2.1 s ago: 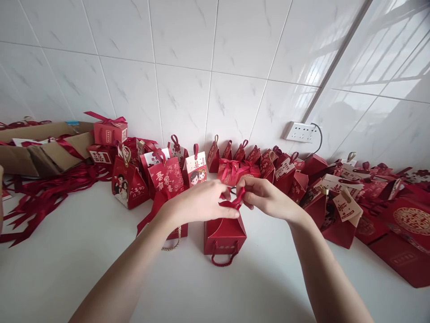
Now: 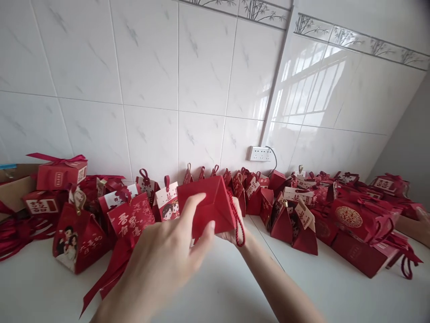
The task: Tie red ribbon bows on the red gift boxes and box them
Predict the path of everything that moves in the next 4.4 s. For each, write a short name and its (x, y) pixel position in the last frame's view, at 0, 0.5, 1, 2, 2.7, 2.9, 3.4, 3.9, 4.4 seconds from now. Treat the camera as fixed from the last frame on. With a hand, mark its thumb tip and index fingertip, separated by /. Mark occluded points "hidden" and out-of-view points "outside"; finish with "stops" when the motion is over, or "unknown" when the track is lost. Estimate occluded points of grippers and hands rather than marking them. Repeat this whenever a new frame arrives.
red gift box with rope handles: (207, 206) (198, 205) (205, 238) (197, 255) (193, 261) (192, 264) (185, 296) (186, 295) (200, 285)
red satin ribbon: (208, 192) (225, 192) (199, 220) (219, 214) (214, 222) (202, 218) (209, 249) (204, 226) (207, 260)
left hand: (206, 222)/(205, 194) (200, 215)/(196, 189) (156, 209)/(168, 216) (198, 224)/(198, 218) (188, 207)/(192, 205) (185, 195)/(187, 198) (185, 193)/(177, 210) (191, 202)/(183, 174) (160, 182)/(156, 184)
right hand: (222, 194)/(199, 205) (219, 194)/(202, 204) (203, 234)/(199, 212) (216, 217)/(217, 215) (223, 211)/(216, 213) (219, 210)/(214, 214) (218, 207)/(226, 216) (214, 207)/(214, 210) (248, 183)/(249, 187)

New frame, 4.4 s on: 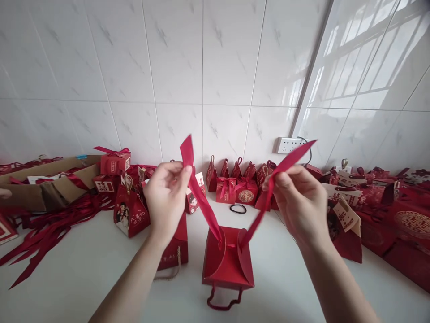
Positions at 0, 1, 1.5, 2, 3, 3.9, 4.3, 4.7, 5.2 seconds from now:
red gift box with rope handles: (228, 260) (226, 266) (226, 267) (226, 268) (227, 265) (220, 269) (221, 270) (223, 268) (217, 263)
red satin ribbon: (234, 240) (252, 268) (253, 265) (253, 268) (243, 241) (236, 231) (236, 231) (212, 220) (211, 212)
left hand: (192, 168)/(188, 170) (211, 245)/(217, 244) (213, 244)/(218, 250) (213, 242)/(213, 245) (212, 227)/(194, 224) (210, 183)/(209, 208) (205, 184)/(216, 187) (199, 176)/(209, 176) (206, 182)/(211, 168)
right hand: (278, 172)/(279, 178) (242, 250)/(248, 253) (242, 249)/(250, 254) (248, 251)/(252, 254) (248, 242)/(240, 234) (250, 214)/(244, 211) (242, 200)/(246, 216) (224, 218)/(236, 232) (240, 188)/(246, 206)

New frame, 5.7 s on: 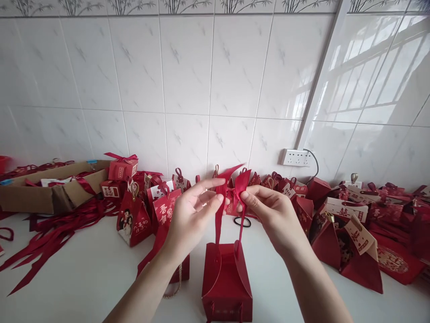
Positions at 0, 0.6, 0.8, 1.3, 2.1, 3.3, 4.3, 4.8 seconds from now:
red gift box with rope handles: (226, 283) (244, 279) (249, 272) (244, 285) (228, 282) (231, 294) (227, 283) (262, 185)
red satin ribbon: (230, 211) (254, 242) (257, 240) (262, 254) (243, 257) (233, 269) (213, 233) (272, 149)
left hand: (223, 195)/(223, 180) (220, 194)/(217, 180) (214, 189)/(210, 177) (212, 193)/(210, 186) (203, 196)/(197, 193) (207, 199)/(198, 197) (204, 191)/(199, 193) (213, 200)/(205, 171)
right hand: (240, 193)/(238, 201) (270, 183)/(268, 188) (285, 181)/(283, 186) (284, 181)/(284, 186) (256, 191)/(257, 200) (257, 193)/(257, 201) (238, 301)/(235, 264) (285, 192)/(255, 206)

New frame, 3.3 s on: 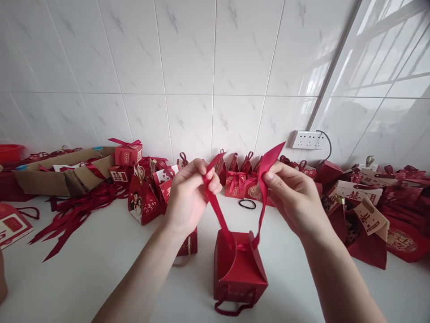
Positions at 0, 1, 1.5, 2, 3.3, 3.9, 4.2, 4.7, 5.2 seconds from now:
red gift box with rope handles: (239, 268) (232, 258) (269, 166) (250, 181) (237, 260) (241, 254) (239, 253) (241, 257) (239, 256)
red satin ribbon: (240, 246) (218, 213) (282, 127) (281, 173) (244, 231) (245, 229) (247, 220) (231, 198) (239, 188)
left hand: (212, 179)/(203, 177) (209, 171)/(203, 173) (218, 180)/(209, 149) (229, 181)/(228, 170) (238, 224)/(222, 227) (233, 192)/(231, 203) (232, 184)/(237, 183) (219, 184)/(234, 154) (225, 178)/(224, 158)
right hand: (265, 172)/(265, 181) (242, 273)/(240, 242) (294, 173)/(261, 188) (259, 182)/(246, 174) (251, 234)/(262, 236) (258, 181)/(263, 189) (259, 185)/(258, 191) (235, 202)/(232, 215) (243, 187)/(235, 203)

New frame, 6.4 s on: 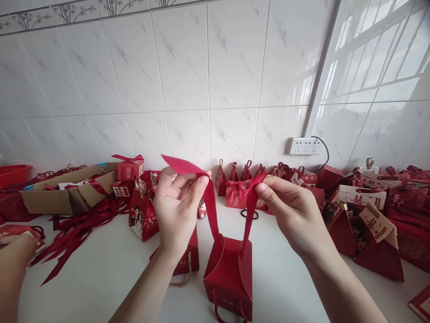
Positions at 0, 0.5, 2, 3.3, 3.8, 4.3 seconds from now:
red gift box with rope handles: (229, 275) (247, 276) (222, 284) (237, 205) (231, 262) (232, 268)
red satin ribbon: (245, 238) (244, 238) (226, 256) (215, 154) (208, 188) (241, 243)
left hand: (205, 177)/(195, 167) (204, 178)/(205, 183) (204, 181)/(208, 179) (229, 214)/(226, 163) (200, 175)/(204, 169) (201, 175)/(200, 176)
right hand: (253, 185)/(250, 197) (277, 172)/(280, 178) (242, 233)/(249, 244) (246, 194)/(234, 205) (238, 276)/(223, 226) (266, 170)/(256, 196)

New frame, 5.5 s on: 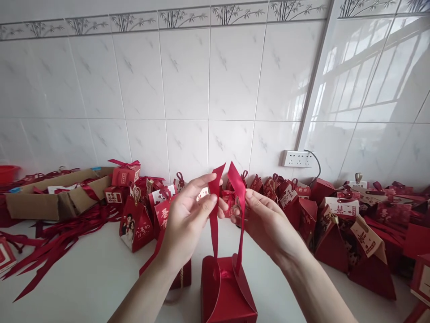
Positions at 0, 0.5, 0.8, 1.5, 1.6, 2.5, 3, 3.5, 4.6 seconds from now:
red gift box with rope handles: (227, 293) (227, 292) (227, 299) (225, 300) (226, 301) (226, 309) (227, 310) (230, 315) (233, 311)
red satin ribbon: (228, 206) (232, 197) (237, 204) (225, 224) (227, 229) (230, 223) (232, 218) (231, 268) (235, 293)
left hand: (217, 196)/(216, 177) (246, 217)/(245, 195) (238, 209)/(249, 207) (229, 214)/(245, 212) (227, 219)/(249, 217) (231, 216)/(246, 217) (223, 206)/(233, 204) (169, 246)/(170, 241) (214, 283)/(198, 309)
right hand: (245, 189)/(241, 203) (238, 202)/(236, 216) (241, 206)/(244, 201) (234, 236)/(233, 219) (227, 242)/(228, 225) (237, 230)/(229, 224) (238, 201)/(238, 197) (317, 266)/(329, 257) (260, 283)/(263, 313)

